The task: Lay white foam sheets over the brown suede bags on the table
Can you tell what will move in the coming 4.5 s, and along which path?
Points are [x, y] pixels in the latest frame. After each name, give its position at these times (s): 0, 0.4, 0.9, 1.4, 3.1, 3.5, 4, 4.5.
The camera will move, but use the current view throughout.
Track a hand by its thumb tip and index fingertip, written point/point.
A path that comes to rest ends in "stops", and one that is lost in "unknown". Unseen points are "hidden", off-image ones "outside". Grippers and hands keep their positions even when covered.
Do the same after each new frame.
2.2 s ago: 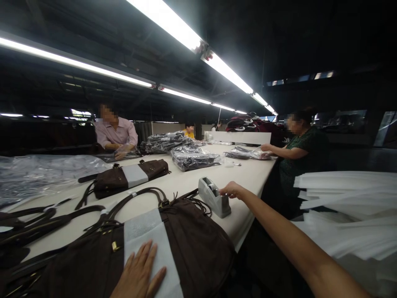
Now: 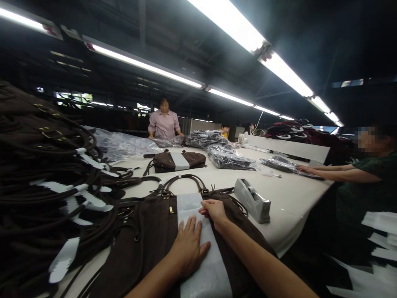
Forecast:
brown suede bag with white foam band: [194, 236] [194, 236] [194, 236] [194, 236] [194, 236] [197, 219] [196, 222] [192, 223]
left hand: [210, 242]/[201, 222] [209, 242]/[201, 222] [209, 241]/[201, 221] [206, 241]/[198, 221] [198, 242]/[192, 222] [202, 242]/[195, 222] stops
right hand: [200, 201]/[200, 204] [199, 203]/[198, 205] [197, 208]/[199, 205] [199, 217]/[203, 216] [256, 238]/[259, 242] [264, 231]/[262, 245] [260, 243]/[259, 247] unknown

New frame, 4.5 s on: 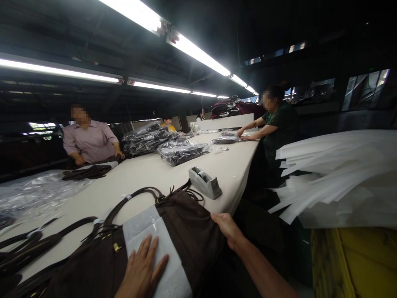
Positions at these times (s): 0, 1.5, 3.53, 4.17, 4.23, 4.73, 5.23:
brown suede bag with white foam band: [148, 246] [147, 231] [145, 238] stops
left hand: [164, 258]/[155, 240] [156, 241]/[153, 230] [160, 244]/[155, 230] stops

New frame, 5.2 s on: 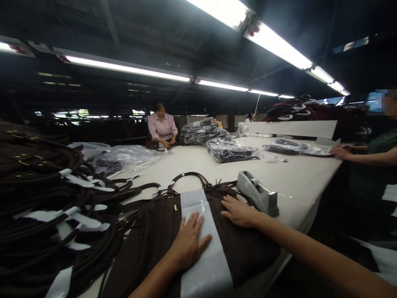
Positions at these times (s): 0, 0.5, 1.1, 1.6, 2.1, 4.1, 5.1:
piece of clear tape: hidden hidden [264, 187] [274, 185] [281, 207] [198, 214] [196, 205]
right hand: [222, 213]/[221, 202] [273, 199]/[271, 201] [264, 187]/[267, 190] [276, 184]/[278, 190] [282, 208]/[286, 217] [199, 215]/[206, 214] [267, 181]/[271, 185]

